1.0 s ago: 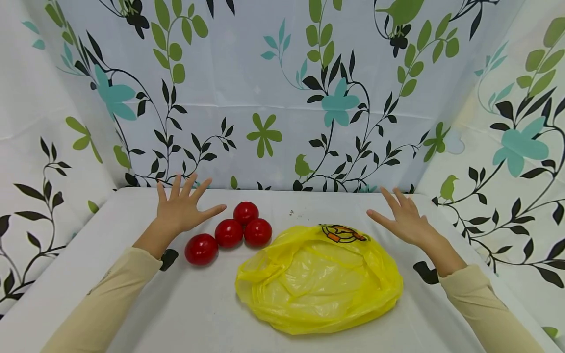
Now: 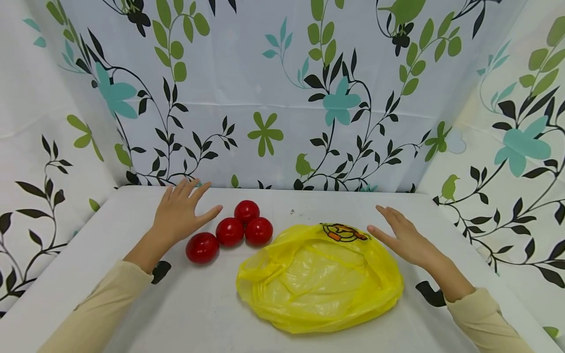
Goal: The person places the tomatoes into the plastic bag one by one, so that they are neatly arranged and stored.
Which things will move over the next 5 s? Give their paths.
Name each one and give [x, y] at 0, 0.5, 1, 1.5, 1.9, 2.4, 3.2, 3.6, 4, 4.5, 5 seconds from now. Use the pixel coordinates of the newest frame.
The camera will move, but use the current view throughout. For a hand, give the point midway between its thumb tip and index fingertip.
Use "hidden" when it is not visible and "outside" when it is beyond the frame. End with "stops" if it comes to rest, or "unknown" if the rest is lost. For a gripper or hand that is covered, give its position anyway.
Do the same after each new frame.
red tomato: [202, 248] [202, 248] [202, 248] [202, 248] [202, 247] [202, 247] [202, 245] [204, 244] [209, 242] [219, 238] [235, 238]
left hand: [210, 196] [209, 205] [205, 218] [209, 241] [209, 244] [208, 244] [207, 242] [210, 241] [216, 240] [227, 237] [241, 238]
right hand: [368, 218] [365, 235] [362, 243] stops

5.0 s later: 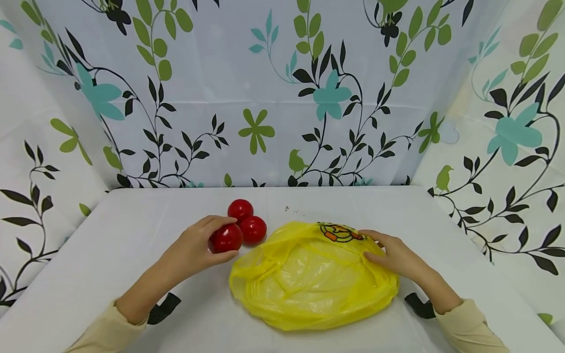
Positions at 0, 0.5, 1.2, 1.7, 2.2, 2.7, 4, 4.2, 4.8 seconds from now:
red tomato: [226, 238] [244, 242] [266, 262] [276, 277] [278, 287] stops
left hand: [232, 238] [250, 243] [272, 264] [283, 280] [285, 289] [285, 293] [287, 285] [283, 274] [261, 239]

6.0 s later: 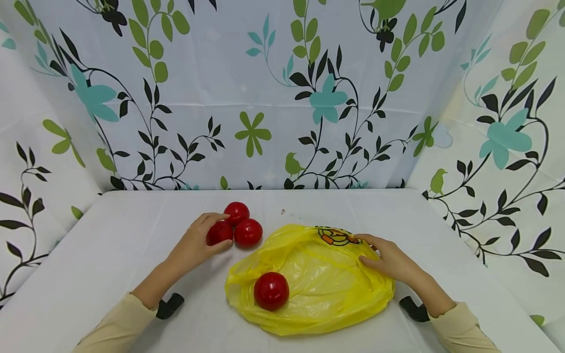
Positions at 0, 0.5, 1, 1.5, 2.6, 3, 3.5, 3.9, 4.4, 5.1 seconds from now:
red tomato: [219, 234] [218, 235] [218, 234] [219, 235] [225, 232] [234, 234] [247, 240] [259, 245] [278, 251] [291, 261]
left hand: [226, 231] [224, 232] [223, 234] [223, 234] [229, 232] [238, 235] [252, 244] [265, 251] [282, 256] [297, 263]

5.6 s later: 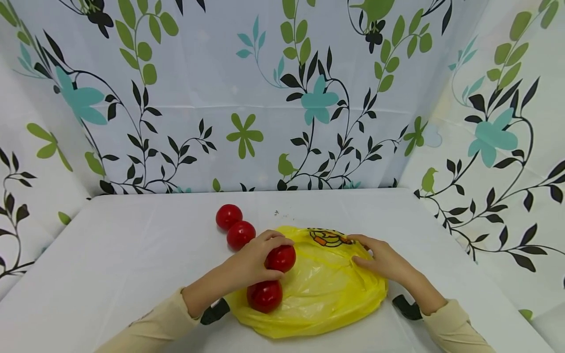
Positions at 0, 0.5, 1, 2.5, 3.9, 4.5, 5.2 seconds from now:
left hand: [285, 260] [279, 256] [276, 258] [266, 249] [243, 236] stops

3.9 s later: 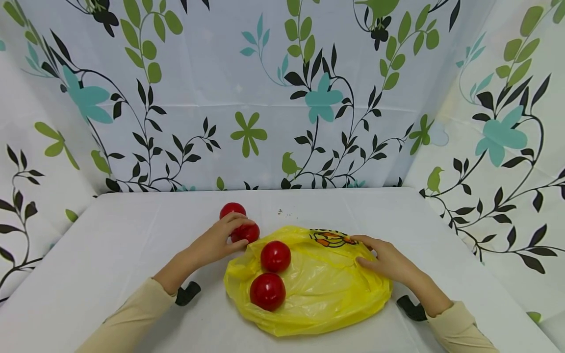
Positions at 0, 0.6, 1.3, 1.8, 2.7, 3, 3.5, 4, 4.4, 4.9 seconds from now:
red tomato: [245, 232] [246, 232] [246, 232] [245, 233] [246, 231] [247, 229] [253, 230] [265, 236] [275, 244] [289, 259]
left hand: [247, 235] [247, 236] [247, 237] [247, 236] [247, 235] [247, 231] [254, 234] [266, 241] [276, 251] [289, 264]

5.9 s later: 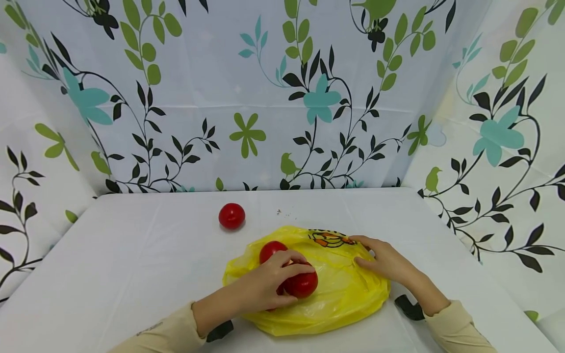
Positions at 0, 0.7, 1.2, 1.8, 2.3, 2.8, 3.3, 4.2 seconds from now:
left hand: [301, 285] [303, 293] [303, 293] [304, 290] [298, 276] [279, 244] [262, 218] [244, 210]

